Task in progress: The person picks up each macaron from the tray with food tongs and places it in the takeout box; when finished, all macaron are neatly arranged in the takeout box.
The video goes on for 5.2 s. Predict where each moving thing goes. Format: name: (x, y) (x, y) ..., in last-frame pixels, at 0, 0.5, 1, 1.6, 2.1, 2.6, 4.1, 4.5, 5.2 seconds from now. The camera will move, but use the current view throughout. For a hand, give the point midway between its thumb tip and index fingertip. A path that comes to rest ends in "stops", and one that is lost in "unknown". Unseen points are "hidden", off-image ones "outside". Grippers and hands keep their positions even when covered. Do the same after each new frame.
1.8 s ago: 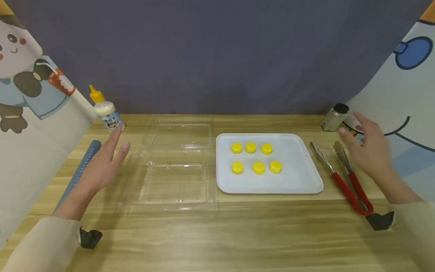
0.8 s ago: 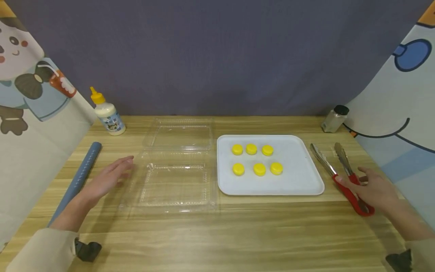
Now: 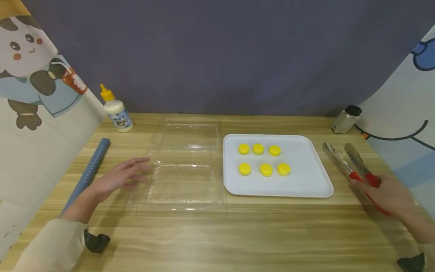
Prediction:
red-handled metal tongs: (360, 177) (368, 154) (358, 147) (349, 158) (340, 166) (330, 170) (325, 156) (295, 143) (226, 149)
yellow macaron: (283, 169) (283, 169) (283, 169) (283, 169) (283, 169) (283, 169) (281, 151) (250, 139) (190, 152)
right hand: (369, 183) (385, 159) (373, 151) (358, 161) (348, 168) (336, 172) (334, 161) (302, 148) (229, 153)

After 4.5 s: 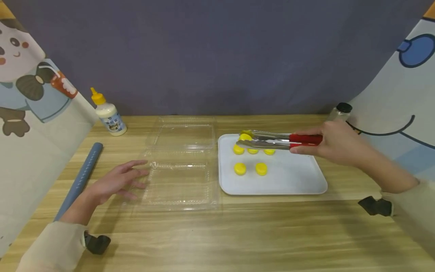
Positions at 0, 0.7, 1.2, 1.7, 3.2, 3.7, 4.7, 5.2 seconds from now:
red-handled metal tongs: (290, 141) (221, 149) (197, 157) (184, 160) (245, 136) (280, 142) (306, 166) (303, 172)
yellow macaron: (245, 138) (185, 153) (167, 164) (157, 168) stops
right hand: (297, 146) (225, 153) (199, 162) (191, 166) (248, 139) (285, 145) (313, 168) (309, 174)

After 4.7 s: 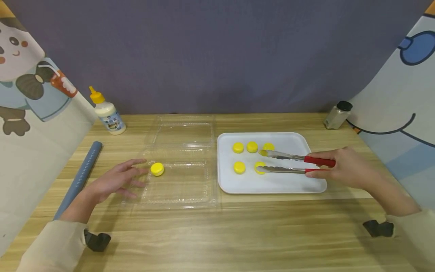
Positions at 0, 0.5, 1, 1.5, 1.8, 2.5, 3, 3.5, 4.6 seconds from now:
red-handled metal tongs: (305, 165) (302, 171) (300, 170) (302, 166) (301, 155) (261, 141) (224, 153) (207, 159) (215, 147)
yellow macaron: (260, 168) (260, 168) (260, 166) (260, 161) (257, 150) (216, 142) (186, 161) (176, 167) (176, 168)
right hand: (312, 167) (308, 173) (307, 174) (309, 170) (308, 159) (265, 146) (229, 158) (212, 163) (220, 153)

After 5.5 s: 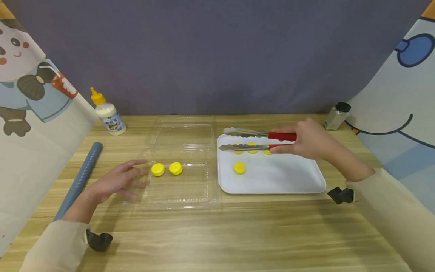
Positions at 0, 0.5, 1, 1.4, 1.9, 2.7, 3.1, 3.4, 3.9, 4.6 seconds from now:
red-handled metal tongs: (269, 141) (275, 158) (275, 165) (275, 165) (278, 163) (274, 160) (271, 163) (275, 165) (277, 159) (244, 143)
yellow macaron: (239, 168) (239, 168) (239, 168) (239, 167) (240, 162) (239, 164) (237, 167) (238, 167) (237, 159) (205, 154)
right hand: (274, 143) (279, 161) (279, 168) (279, 168) (282, 165) (279, 163) (276, 166) (279, 168) (280, 162) (248, 146)

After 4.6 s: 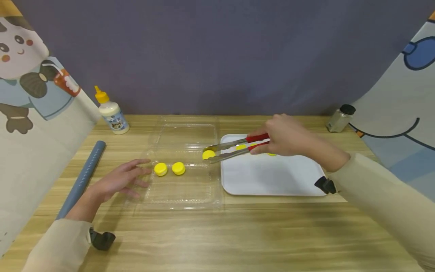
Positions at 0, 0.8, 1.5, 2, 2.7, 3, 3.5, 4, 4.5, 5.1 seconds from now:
red-handled metal tongs: (248, 144) (220, 156) (232, 151) (270, 144) (311, 149) (309, 151) (307, 151) (310, 149) (297, 146) (257, 146)
yellow macaron: (209, 155) (192, 169) stops
yellow macaron: (272, 154) (272, 154) (272, 154) (272, 154) (272, 154) (272, 154) (273, 148) (274, 144) (257, 146) (217, 155)
right hand: (252, 148) (226, 161) (235, 155) (275, 146) (317, 150) (315, 153) (313, 153) (317, 151) (302, 149) (261, 150)

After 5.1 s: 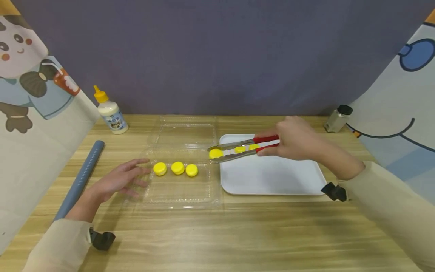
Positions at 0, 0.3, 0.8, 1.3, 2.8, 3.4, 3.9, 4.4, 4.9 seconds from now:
red-handled metal tongs: (256, 146) (229, 153) (198, 166) (185, 173) (248, 145) (287, 144) (290, 148) stops
yellow macaron: (215, 154) (192, 163) (167, 179) (157, 186) stops
right hand: (259, 149) (233, 157) (203, 170) (192, 177) (252, 147) (293, 145) (295, 150) stops

